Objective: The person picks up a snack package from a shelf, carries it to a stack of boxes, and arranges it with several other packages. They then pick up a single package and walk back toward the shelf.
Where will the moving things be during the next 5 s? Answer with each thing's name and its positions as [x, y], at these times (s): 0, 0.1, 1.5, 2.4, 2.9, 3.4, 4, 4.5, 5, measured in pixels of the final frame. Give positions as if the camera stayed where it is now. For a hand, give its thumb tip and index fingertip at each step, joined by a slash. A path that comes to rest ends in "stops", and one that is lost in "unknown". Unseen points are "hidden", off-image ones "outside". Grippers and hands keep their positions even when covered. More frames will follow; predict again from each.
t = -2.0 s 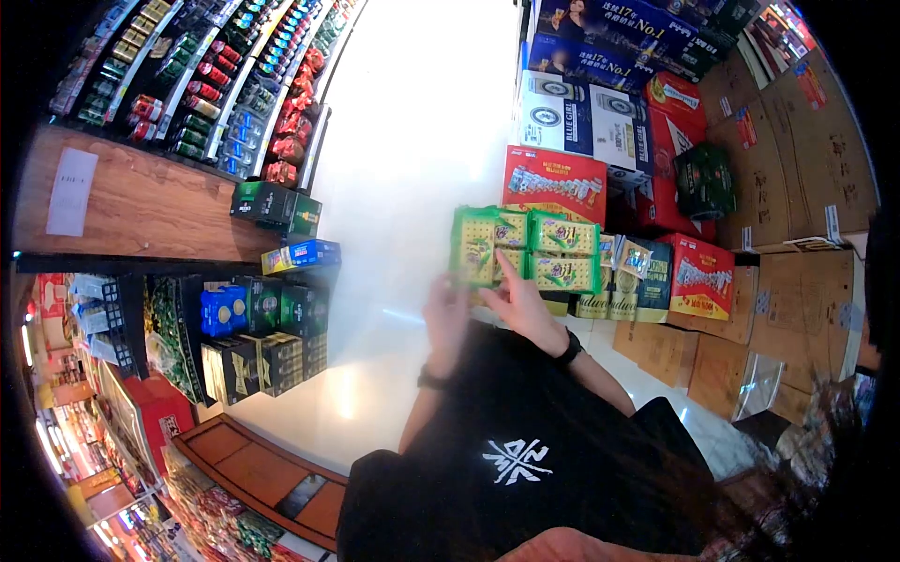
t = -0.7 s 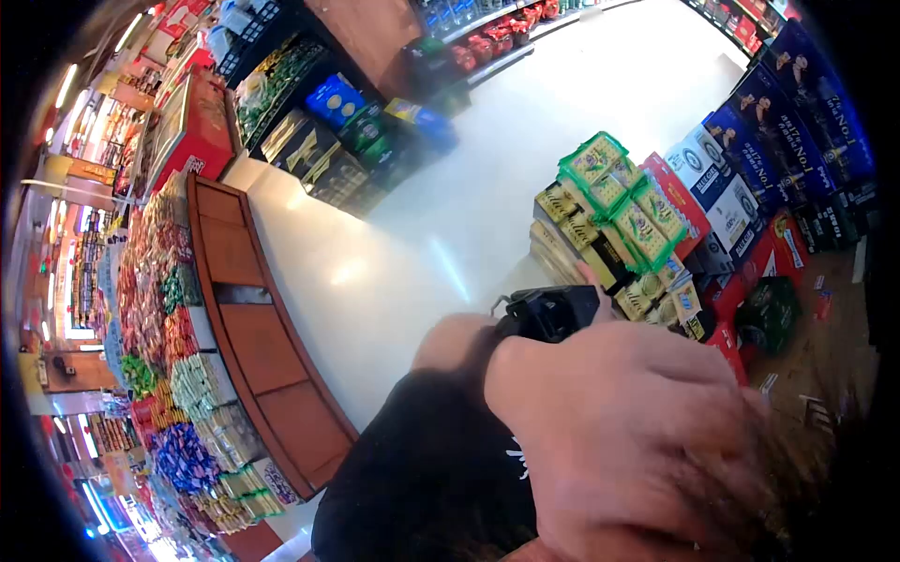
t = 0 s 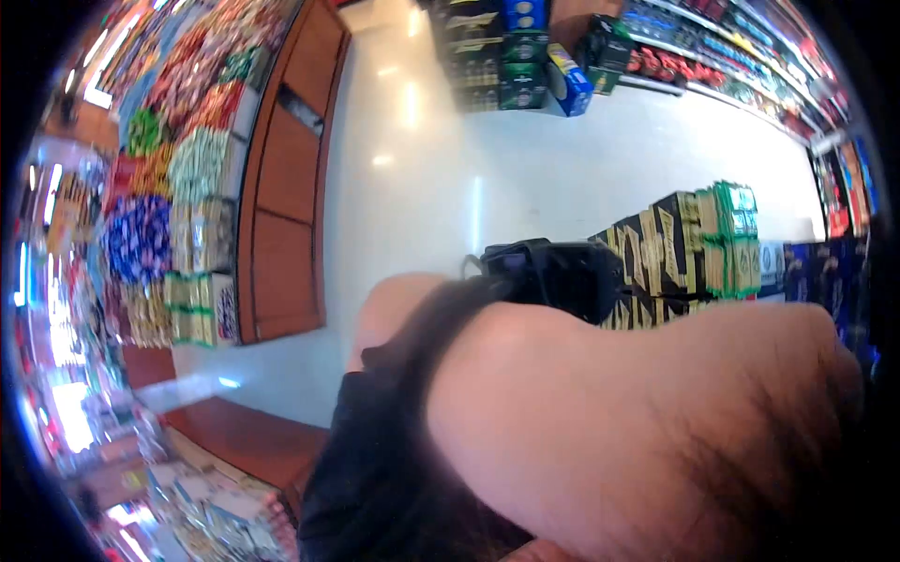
left hand: [676, 498]/[664, 504] [593, 529]/[575, 533] [146, 291]/[148, 304] [213, 312]/[210, 322] [186, 318]/[185, 318] [170, 304]/[171, 311] [177, 301]/[178, 309] [165, 302]/[169, 307] [164, 304]/[168, 306]
right hand: [529, 294]/[543, 268] [507, 299]/[520, 270] [289, 275]/[290, 263] [235, 290]/[238, 280] [193, 311]/[195, 304] [176, 286]/[177, 276] [165, 284]/[169, 273] [171, 283]/[174, 276] [174, 287]/[176, 277]

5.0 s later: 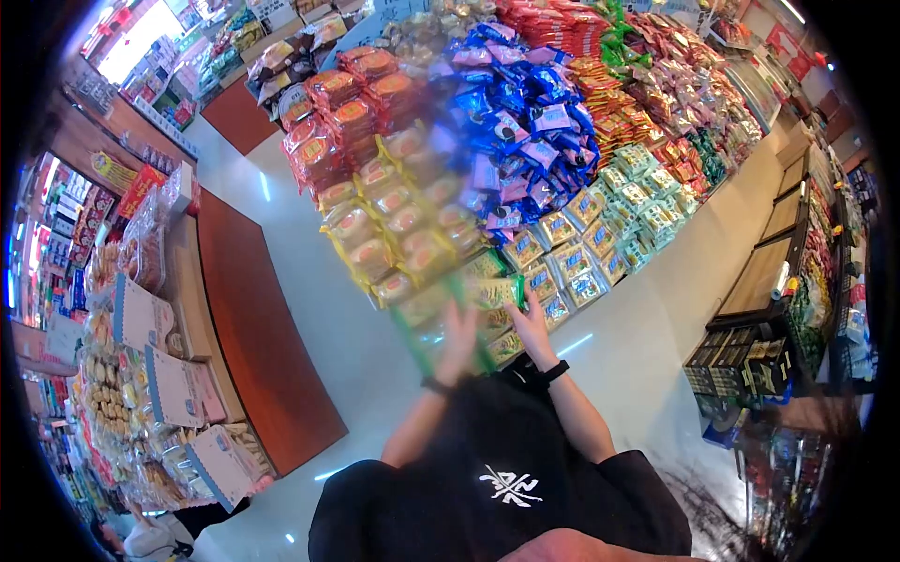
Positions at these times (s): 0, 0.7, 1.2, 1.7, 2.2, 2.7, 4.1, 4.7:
green cracker pack: [492, 292] [497, 335] [507, 364] [577, 459] [593, 547] outside outside outside
left hand: [474, 304]/[459, 290] [477, 344]/[475, 335] [487, 370]/[484, 361] [567, 461]/[562, 447] [609, 559]/[615, 547] outside outside outside
right hand: [507, 302]/[516, 284] [507, 349]/[519, 326] [517, 381]/[529, 359] [584, 474]/[597, 466] [577, 547]/[588, 545] outside outside outside

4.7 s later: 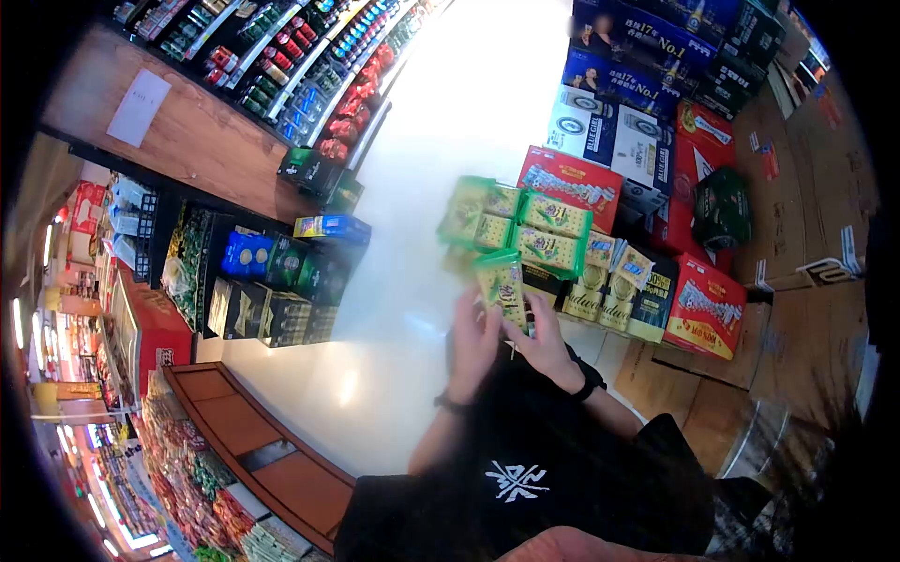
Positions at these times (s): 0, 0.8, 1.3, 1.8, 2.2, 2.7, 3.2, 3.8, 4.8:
green cracker pack: [502, 289] [511, 216] [509, 211] [511, 212] [509, 212] [541, 221] [546, 220] [539, 219] [578, 226]
left hand: [496, 308]/[483, 285] [503, 242]/[491, 216] [504, 232]/[484, 214] [508, 233]/[487, 215] [507, 233]/[488, 212] [542, 251]/[521, 219] [550, 256]/[528, 222] [547, 258]/[522, 221] [579, 267]/[575, 232]
right hand: [505, 323]/[516, 292] [511, 246]/[520, 224] [507, 232]/[521, 218] [509, 236]/[523, 218] [511, 239]/[524, 218] [542, 248]/[562, 220] [544, 245]/[560, 223] [537, 250]/[552, 220] [575, 255]/[597, 223]

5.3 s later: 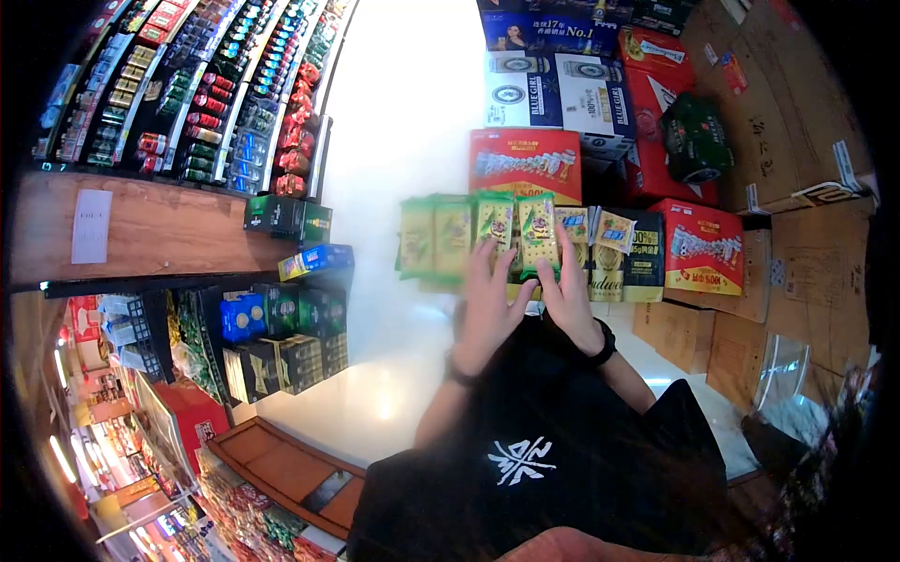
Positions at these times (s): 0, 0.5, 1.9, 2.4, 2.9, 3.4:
green cracker pack: [537, 232] [532, 234] [519, 244] [519, 244] hidden hidden
left hand: [529, 281]/[511, 251] [525, 286]/[512, 256] [472, 442]/[465, 433] [471, 530]/[463, 523] outside/[453, 561] outside
right hand: [541, 260]/[560, 225] [533, 269]/[557, 229] [481, 440]/[472, 439] [483, 536]/[482, 532] outside outside

